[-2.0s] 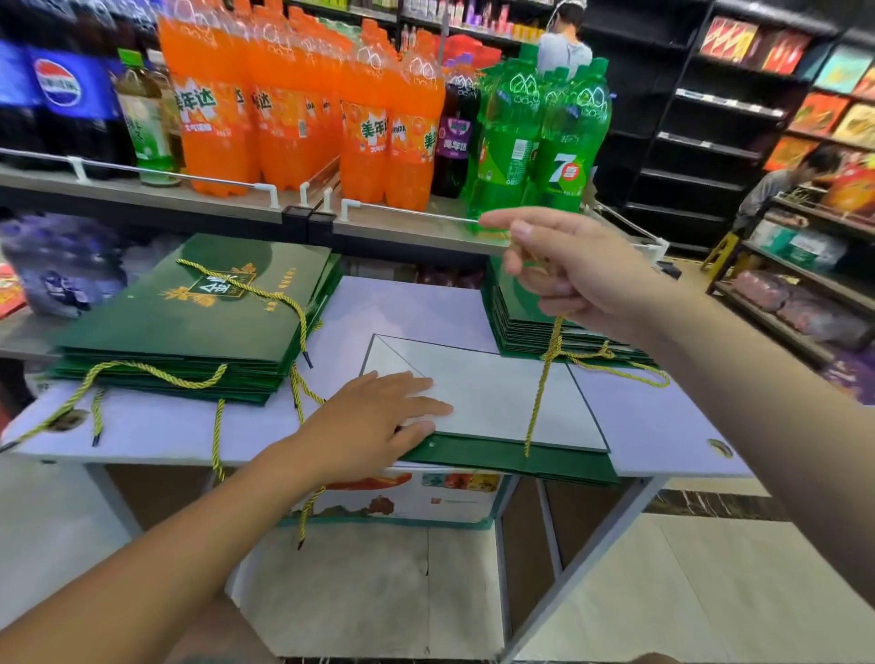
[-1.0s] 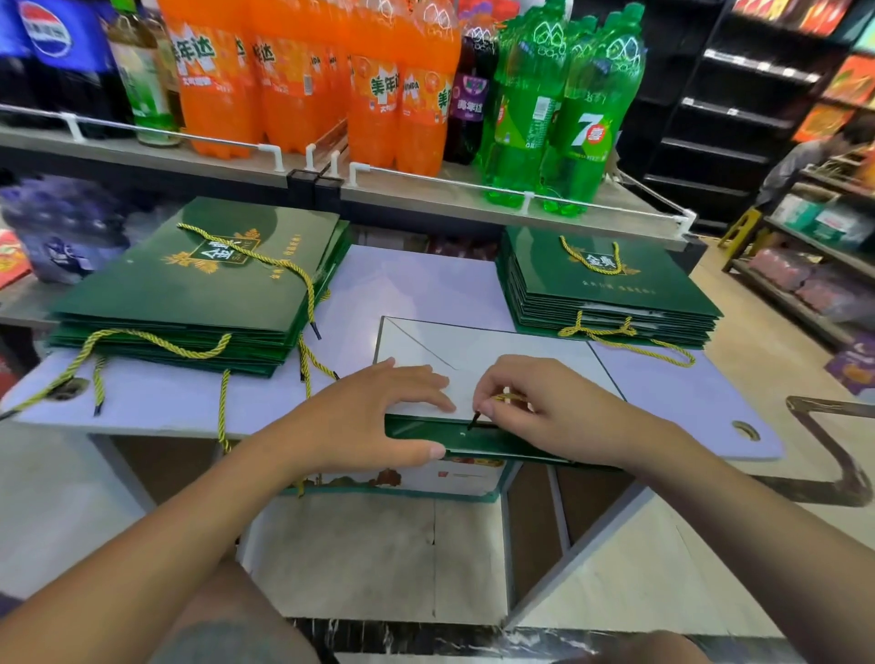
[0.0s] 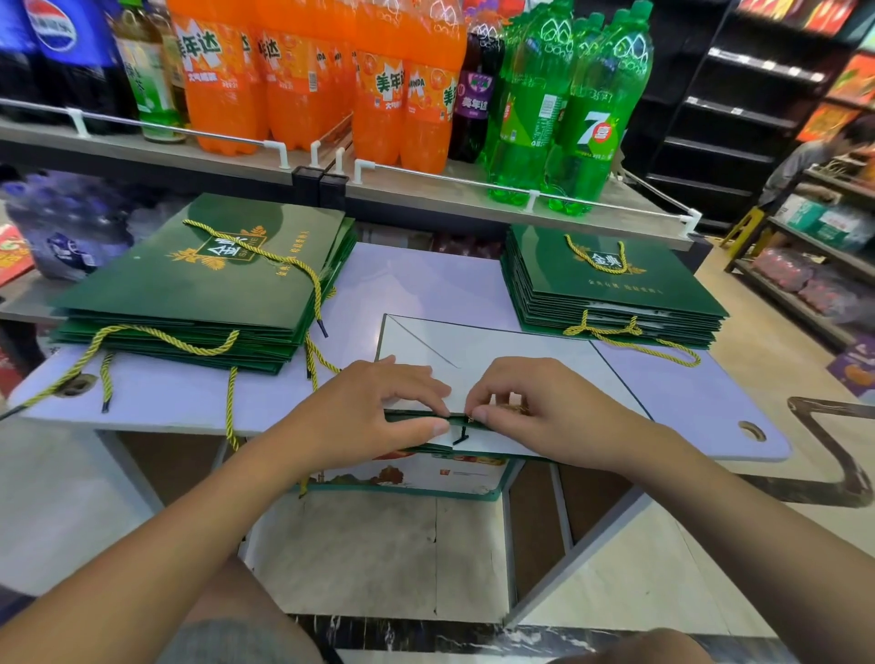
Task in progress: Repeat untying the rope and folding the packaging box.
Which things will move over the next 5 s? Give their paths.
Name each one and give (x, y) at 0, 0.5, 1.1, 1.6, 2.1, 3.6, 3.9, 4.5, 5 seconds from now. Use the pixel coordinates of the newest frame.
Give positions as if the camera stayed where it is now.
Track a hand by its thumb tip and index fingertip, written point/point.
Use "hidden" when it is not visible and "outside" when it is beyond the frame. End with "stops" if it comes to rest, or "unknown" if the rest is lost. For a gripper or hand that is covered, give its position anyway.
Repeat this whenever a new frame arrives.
left hand: (441, 421)/(449, 411) (442, 409)/(447, 403) (438, 416)/(447, 411) (444, 432)/(452, 411) (447, 420)/(450, 418) (458, 427)/(453, 414) (465, 436)/(457, 422) (464, 446)/(457, 431) (441, 428)/(442, 410)
right hand: (476, 406)/(467, 414) (473, 444)/(466, 440) (466, 431)/(454, 435) (468, 445)/(459, 460) (466, 432)/(455, 443) (487, 350)/(491, 361) (460, 324)/(492, 358) (458, 320)/(501, 349) (473, 448)/(475, 383)

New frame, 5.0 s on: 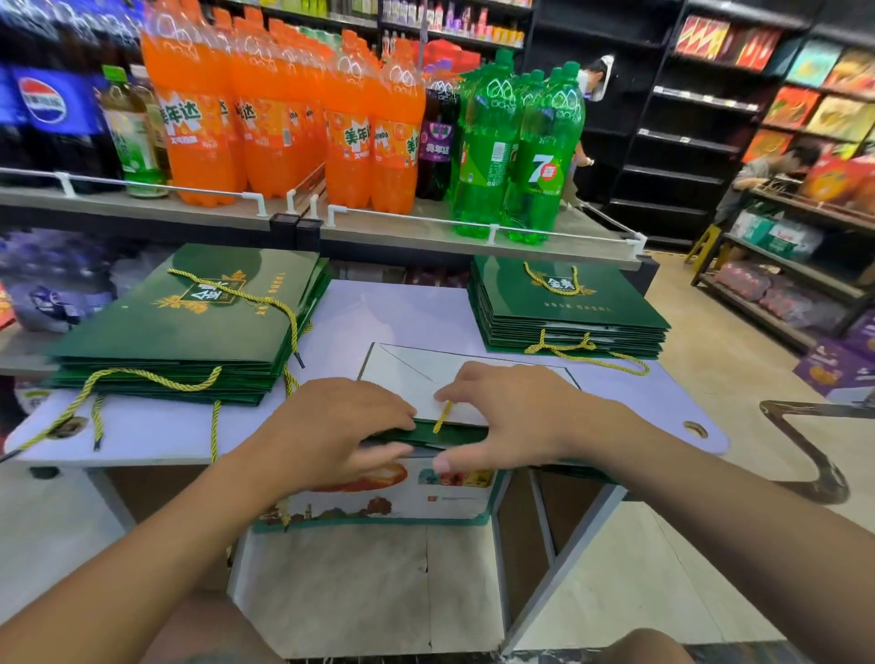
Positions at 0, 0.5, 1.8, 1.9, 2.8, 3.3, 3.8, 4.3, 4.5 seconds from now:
green paper gift bag with yellow rope handles: (476, 404) (507, 270) (444, 392) (446, 392) (441, 405) (438, 400) (480, 343) (562, 210) (581, 234)
left hand: (409, 443)/(410, 427) (375, 293)/(356, 229) (346, 367)/(362, 359) (355, 369)/(360, 357) (429, 403)/(420, 362) (419, 388)/(408, 363) (359, 342)/(350, 295) (456, 228)/(461, 202) (493, 248)/(510, 233)
right hand: (436, 458)/(440, 401) (537, 221)/(568, 256) (544, 424)/(545, 447) (545, 398)/(544, 421) (458, 407)/(470, 368) (506, 382)/(542, 365) (601, 332)/(594, 295) (659, 211)/(664, 197) (659, 235)/(666, 220)

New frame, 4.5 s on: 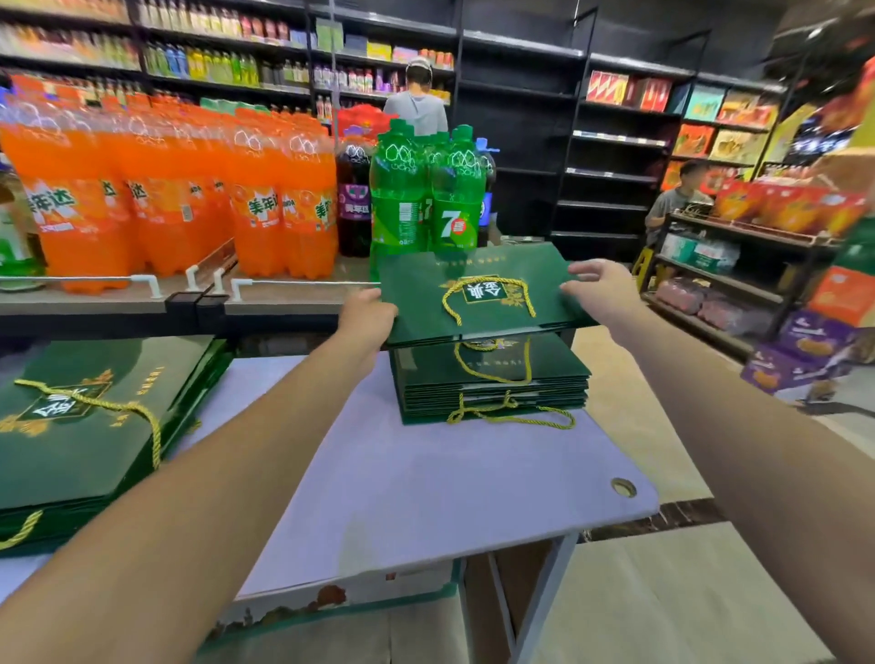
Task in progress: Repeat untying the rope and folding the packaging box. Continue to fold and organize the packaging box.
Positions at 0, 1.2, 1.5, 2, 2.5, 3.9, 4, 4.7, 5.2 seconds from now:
green paper gift bag with yellow rope handles: (481, 293) (488, 342) stops
green paper gift bag with yellow rope handles: (68, 418) (68, 418) (50, 417) (96, 422) (216, 445) (331, 465) (339, 488) stops
left hand: (393, 316)/(409, 299) (285, 381)/(307, 351) (177, 432)/(156, 383) (120, 508)/(146, 411) (165, 599)/(224, 493) (202, 444)/(191, 388) (229, 450)/(237, 390) (294, 500)/(329, 454) (337, 551)/(346, 489)
right hand: (560, 285)/(566, 270) (381, 424)/(372, 401) (335, 460)/(335, 435) (336, 459)/(331, 447) (372, 378)/(371, 377) (389, 475)/(387, 448) (397, 511)/(392, 471) (433, 480)/(429, 486) (363, 482)/(354, 471)

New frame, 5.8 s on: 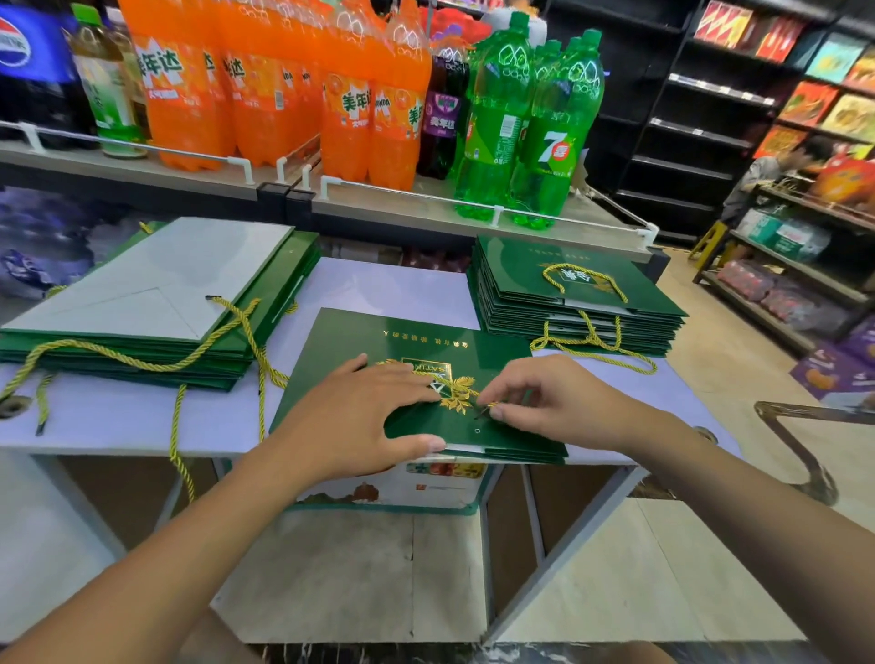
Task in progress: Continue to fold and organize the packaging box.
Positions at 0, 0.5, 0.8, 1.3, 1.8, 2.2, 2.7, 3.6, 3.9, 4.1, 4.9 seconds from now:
green paper gift bag with yellow rope handles: (421, 383) (421, 384) (420, 384) (420, 380) (425, 381) (422, 380) (425, 381) (424, 383) (425, 380) (426, 380) (436, 395)
left hand: (443, 438)/(443, 388) (442, 436)/(440, 390) (442, 426)/(440, 392) (433, 403)/(441, 395) (439, 404)/(444, 399) (437, 403)/(443, 397) (436, 385)/(444, 343) (457, 342)/(464, 343) (451, 346)/(445, 355) (452, 349)/(446, 358) (308, 345)/(331, 304)
right hand: (493, 410)/(478, 405) (489, 421)/(478, 423) (480, 420)/(464, 418) (501, 395)/(505, 410) (475, 417)/(468, 411) (474, 436)/(463, 448) (472, 475)/(476, 416) (440, 498)/(449, 428) (439, 499)/(450, 431) (441, 498)/(450, 429) (424, 447)/(404, 392)

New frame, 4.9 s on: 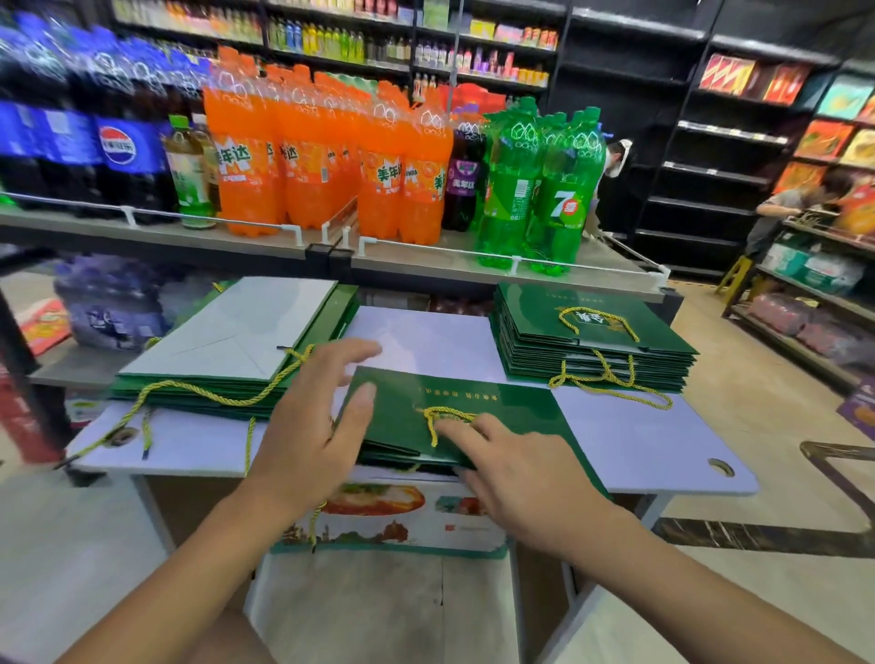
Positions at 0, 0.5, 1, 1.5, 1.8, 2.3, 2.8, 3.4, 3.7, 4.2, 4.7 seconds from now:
green paper gift bag with yellow rope handles: (465, 424) (516, 325) (474, 414) (459, 412) (471, 420) (469, 418) (459, 424) (456, 425) (453, 420) (457, 415) (459, 416)
left hand: (363, 382)/(380, 349) (458, 367)/(467, 343) (448, 439)/(456, 414) (446, 442)/(453, 412) (444, 441)/(443, 400) (407, 453)/(416, 419) (396, 468)/(408, 437) (395, 463)/(408, 432) (389, 440)/(400, 434) (384, 426)/(398, 426) (382, 430)/(397, 421)
right hand: (456, 470)/(438, 423) (512, 382)/(520, 364) (483, 477)/(474, 487) (520, 420)/(487, 425) (495, 340)/(468, 359) (508, 403)/(518, 397) (445, 431)/(441, 433) (419, 443)/(418, 446) (410, 434)/(409, 439) (424, 445)/(419, 477) (408, 443)/(396, 451)

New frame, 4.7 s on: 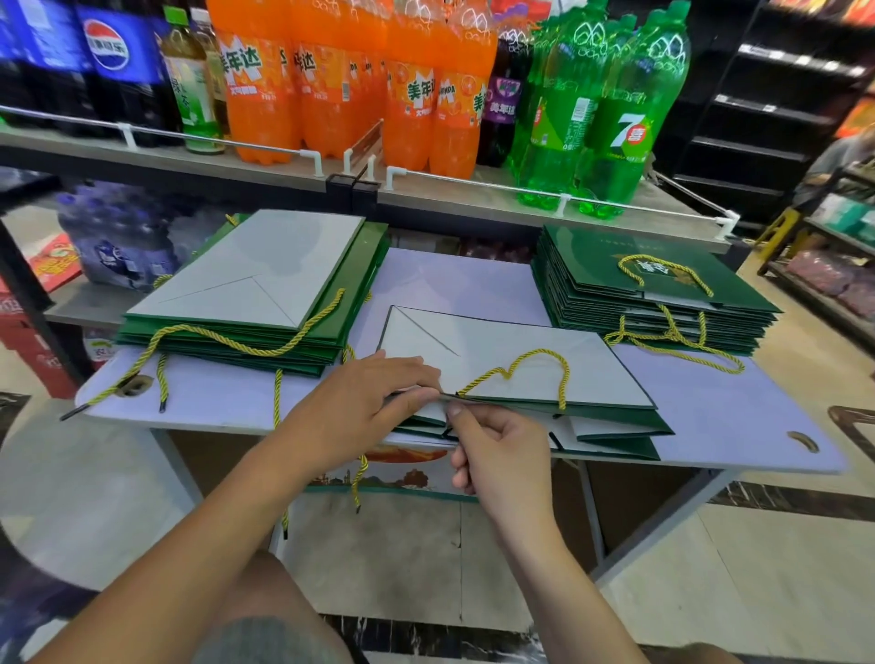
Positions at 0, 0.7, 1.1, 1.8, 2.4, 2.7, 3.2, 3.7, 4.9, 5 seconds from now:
green paper gift bag with yellow rope handles: (517, 376) (515, 377) (512, 375) (492, 379) (512, 377) (511, 378) (505, 378) (501, 381) (519, 375) (515, 380)
left hand: (429, 389)/(441, 378) (444, 410)/(449, 397) (446, 398)/(447, 395) (443, 407)/(441, 404) (435, 416)/(437, 409) (440, 417)/(442, 410) (425, 417)/(443, 408) (438, 448)/(454, 387) (475, 257)/(472, 263) (468, 282)/(468, 289)
right hand: (456, 404)/(443, 413) (457, 418)/(446, 433) (458, 415)/(447, 430) (491, 349)/(498, 368) (493, 336)/(487, 342) (481, 331)/(491, 344) (467, 336)/(502, 349) (540, 418)/(519, 361) (605, 290)/(588, 280) (587, 311)/(577, 297)

